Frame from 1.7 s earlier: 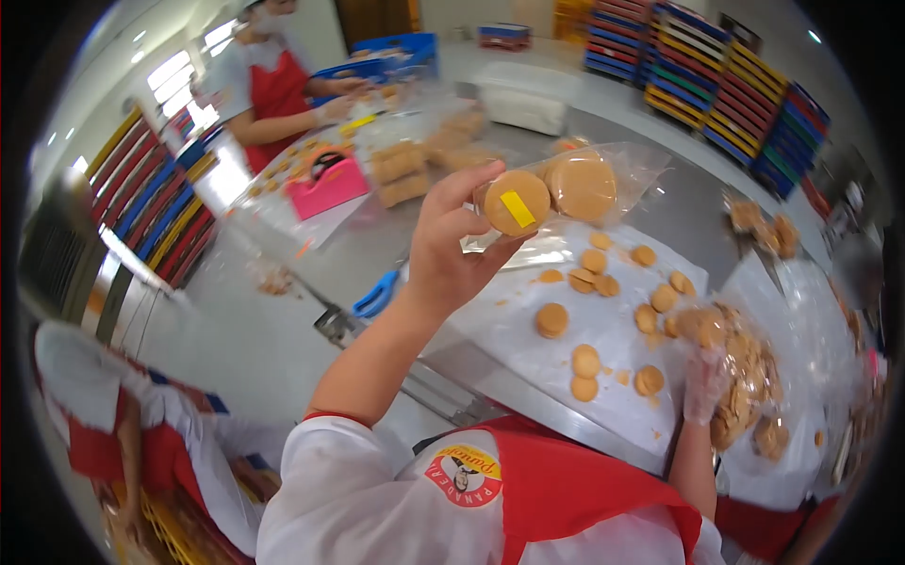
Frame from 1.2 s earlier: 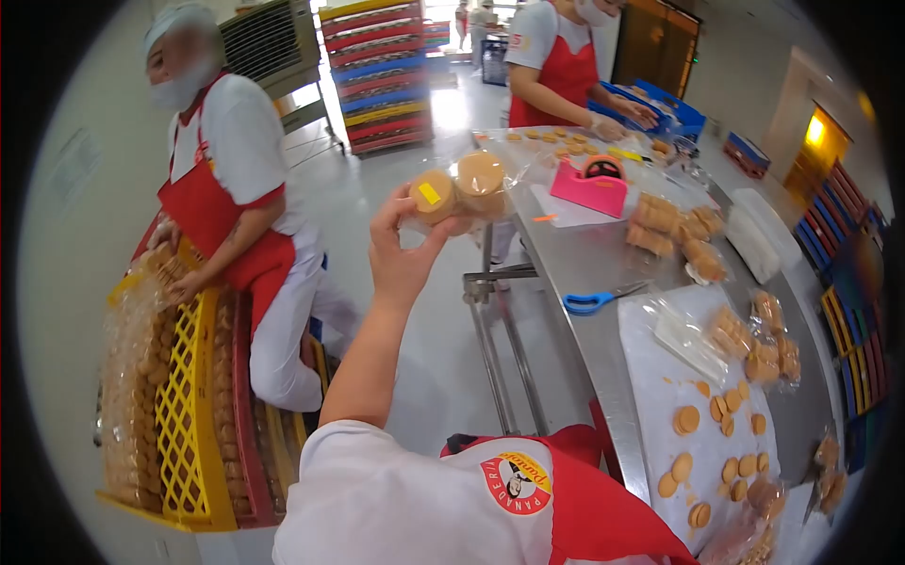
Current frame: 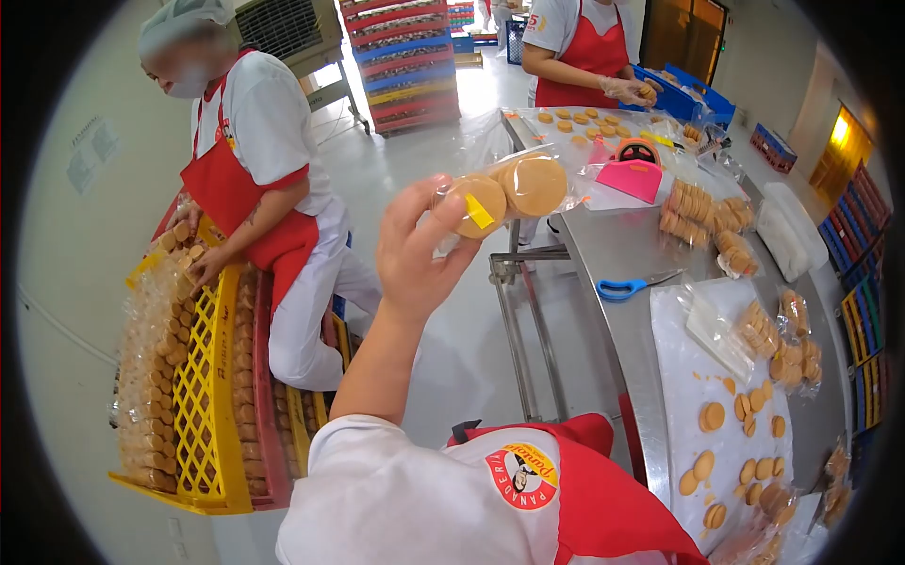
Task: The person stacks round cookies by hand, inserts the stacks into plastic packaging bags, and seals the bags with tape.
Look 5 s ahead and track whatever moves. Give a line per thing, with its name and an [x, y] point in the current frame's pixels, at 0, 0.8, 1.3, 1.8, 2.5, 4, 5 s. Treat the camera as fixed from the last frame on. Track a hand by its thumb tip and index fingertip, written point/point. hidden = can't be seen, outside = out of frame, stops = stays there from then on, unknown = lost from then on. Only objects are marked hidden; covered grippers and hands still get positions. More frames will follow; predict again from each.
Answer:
cookie packet with yellow tape: [509, 195] [603, 218] [817, 392] [813, 430] stops
clear plastic bag of stacked cookies: [778, 504] [775, 508] [771, 505] [771, 505] [723, 467] [679, 314] [658, 314]
left hand: [473, 227]/[460, 199] [581, 242]/[549, 232] [818, 393]/[822, 367] [817, 428]/[825, 415] [703, 496]/[739, 455] [694, 302]/[688, 286] [658, 274]/[674, 293]
right hand: [741, 480]/[758, 472] [735, 529]/[757, 517] [763, 521]/[764, 509] [766, 517]/[766, 503] [712, 480]/[715, 464] [719, 506]/[721, 494] [709, 441]/[713, 423]

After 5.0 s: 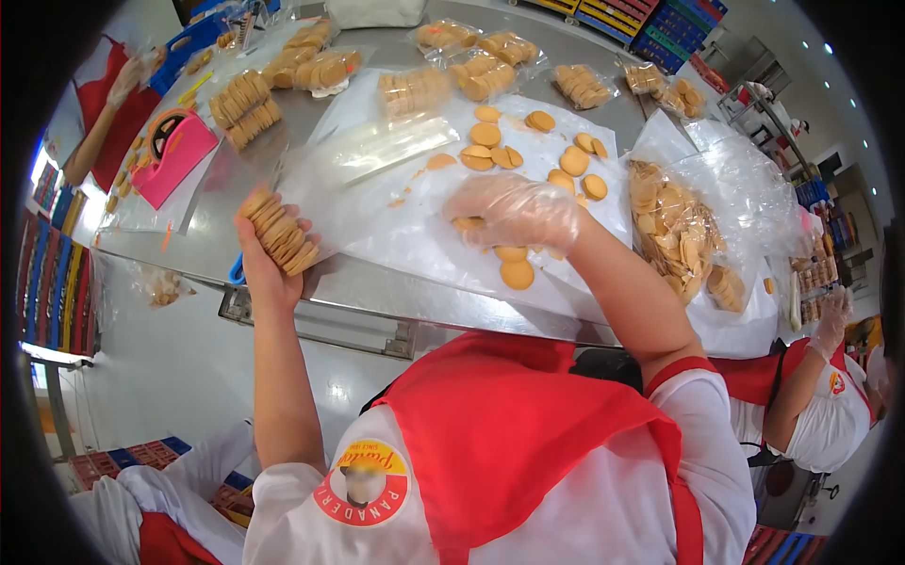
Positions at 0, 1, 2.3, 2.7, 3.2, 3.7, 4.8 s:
stack of round cookies: hidden hidden [530, 119] [576, 151] [574, 187] [570, 166] [451, 237]
right hand: [476, 237]/[459, 219] [514, 161]/[511, 161] [517, 117]/[517, 108] [560, 151]/[555, 152] [594, 170]/[575, 160] [571, 176]/[576, 161] [454, 260]/[435, 223]

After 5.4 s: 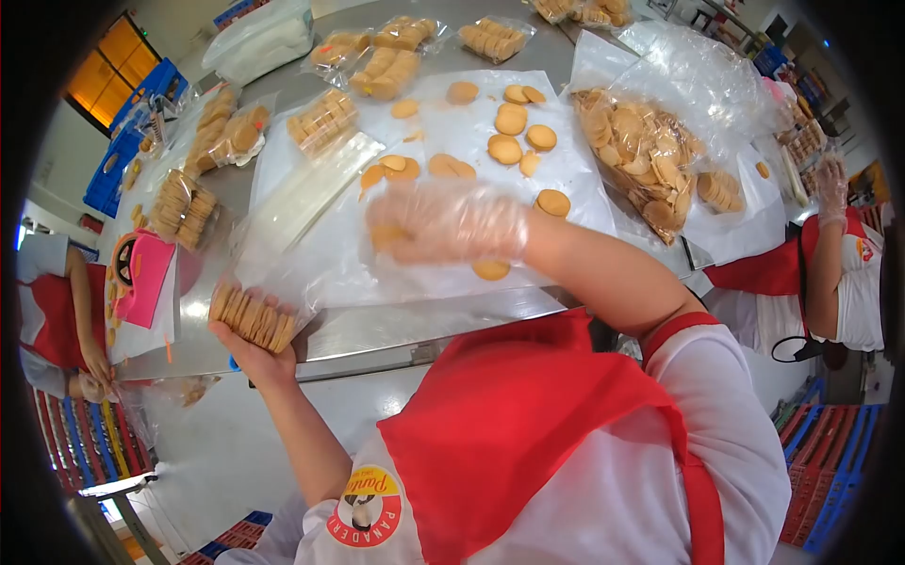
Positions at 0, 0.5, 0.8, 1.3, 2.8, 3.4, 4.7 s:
clear plastic bag of stacked cookies: [256, 315] [257, 316] [255, 318] [256, 317] [307, 282] [312, 258] [277, 309]
stack of round cookies: [389, 234] [524, 70] [529, 94] [530, 152] [445, 267] [439, 239] [300, 299]
left hand: [206, 324]/[231, 287] [207, 325]/[228, 288] [208, 326]/[231, 287] [207, 326]/[228, 287] [278, 258]/[294, 232] [308, 242]/[291, 218] [230, 337]/[237, 294]
right hand: [394, 252]/[378, 214] [513, 55]/[519, 73] [528, 87]/[532, 107] [526, 163]/[525, 140] [477, 322]/[415, 240] [456, 293]/[416, 216] [592, 25]/[580, 16]

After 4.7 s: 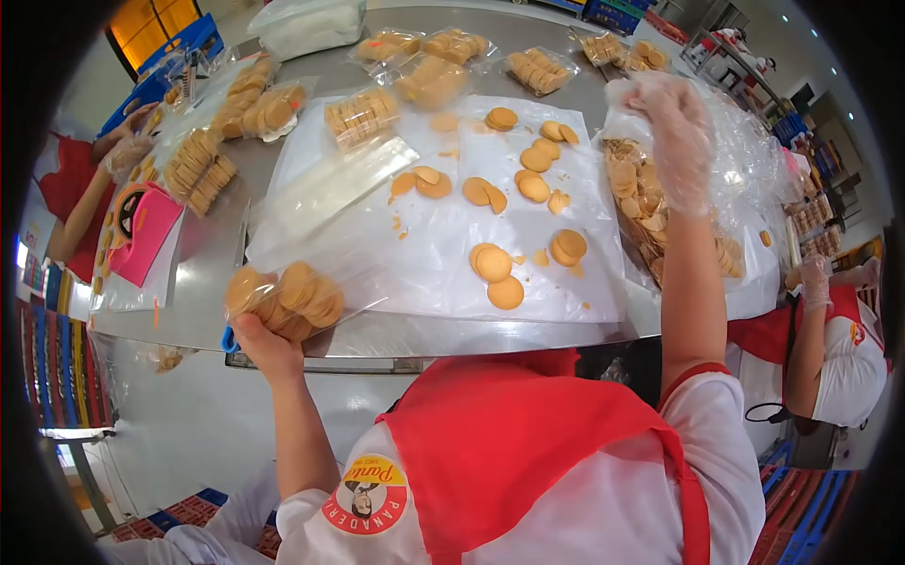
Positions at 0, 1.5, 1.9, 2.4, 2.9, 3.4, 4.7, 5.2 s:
stack of round cookies: hidden hidden hidden hidden hidden [544, 157] [512, 184] [523, 174]
left hand: [233, 320]/[245, 275] [260, 307]/[254, 271] [259, 308]/[253, 273] [261, 306]/[253, 270] [267, 292]/[252, 266] [245, 309]/[252, 271] [233, 311]/[242, 269] [227, 309]/[237, 273]
right hand: [651, 88]/[641, 77] [461, 133]/[444, 117] [474, 169]/[450, 140] [538, 144]/[537, 114] [595, 148]/[577, 114] [550, 183]/[537, 122] [507, 195]/[496, 169] [535, 182]/[513, 139]

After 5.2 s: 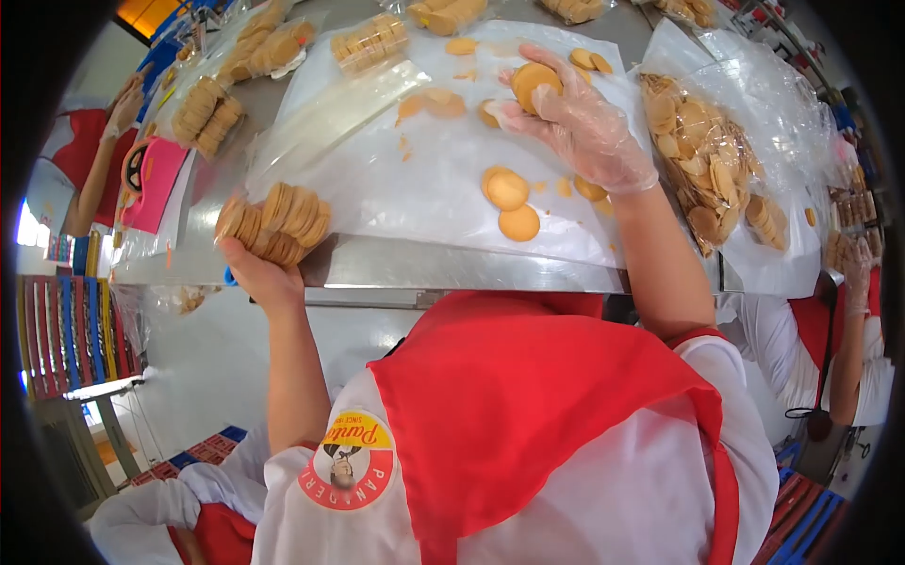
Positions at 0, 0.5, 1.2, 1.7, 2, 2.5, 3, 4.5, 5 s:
clear plastic bag of stacked cookies: [274, 223] [274, 230] [274, 230] [272, 230] [273, 231] [275, 229] [273, 229] [276, 220] [246, 247]
stack of round cookies: [297, 212] [298, 222] [298, 223] [298, 221] [297, 220] [298, 220] [298, 221] [297, 211] [266, 238]
stack of round cookies: [536, 88] [616, 24] [605, 40] [489, 76] [460, 97] [579, 15] [574, 44] [606, 186] [654, 132]
left hand: [218, 241]/[234, 205] [219, 251]/[227, 210] [219, 255]/[233, 208] [219, 260]/[232, 211] [220, 261]/[231, 212] [222, 259]/[230, 211] [221, 261]/[231, 211] [245, 225]/[242, 205] [199, 269]/[217, 223]
right hand: [549, 95]/[526, 52] [618, 26]/[611, 20] [601, 51]/[591, 37] [490, 89]/[473, 66] [455, 108]/[446, 93] [575, 21]/[571, 6] [568, 42]/[570, 48] [599, 188]/[591, 152] [672, 140]/[651, 113]

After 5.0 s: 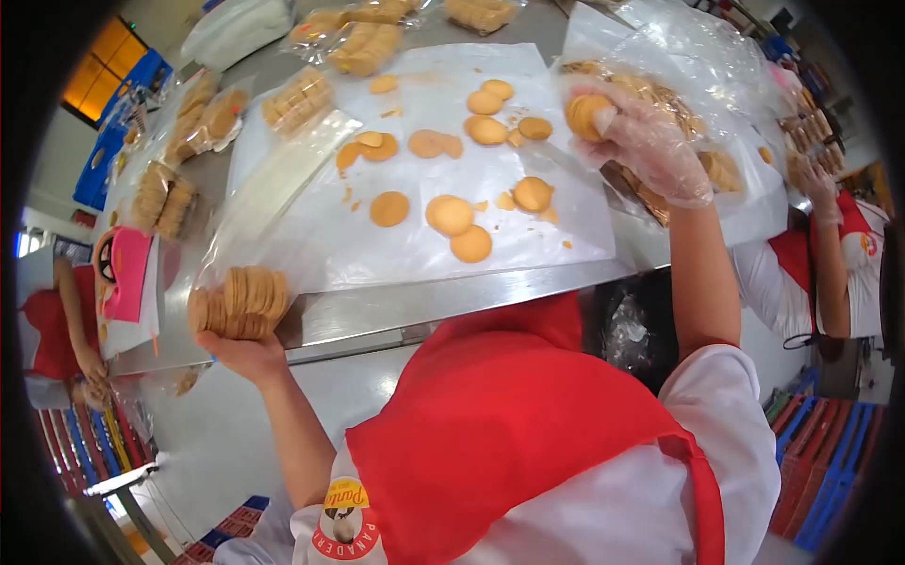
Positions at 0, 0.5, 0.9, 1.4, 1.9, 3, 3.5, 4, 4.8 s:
clear plastic bag of stacked cookies: [240, 302] [257, 285] [259, 284] [360, 263] [335, 274] [397, 248] [433, 234] [412, 210] [517, 252]
stack of round cookies: [257, 291] [275, 273] [277, 272] [394, 255] [366, 266] [426, 252] hidden hidden hidden
stack of round cookies: [588, 116] [550, 203] [551, 187] [503, 197] [524, 156] [520, 221] [478, 226] [440, 203] hidden
left hand: [200, 328]/[208, 285] [210, 319]/[215, 272] [213, 317]/[217, 270] [287, 265]/[318, 225] [269, 292]/[283, 250] [377, 287]/[341, 213] [448, 290]/[361, 187] [425, 209]/[347, 152] [477, 292]/[443, 189]
right hand: [605, 118]/[581, 100] [557, 214]/[535, 173] [558, 202]/[543, 154] [504, 249]/[488, 177] [542, 152]/[511, 133] [540, 236]/[501, 195] [505, 238]/[489, 210] [541, 174]/[477, 151] [597, 255]/[536, 232]

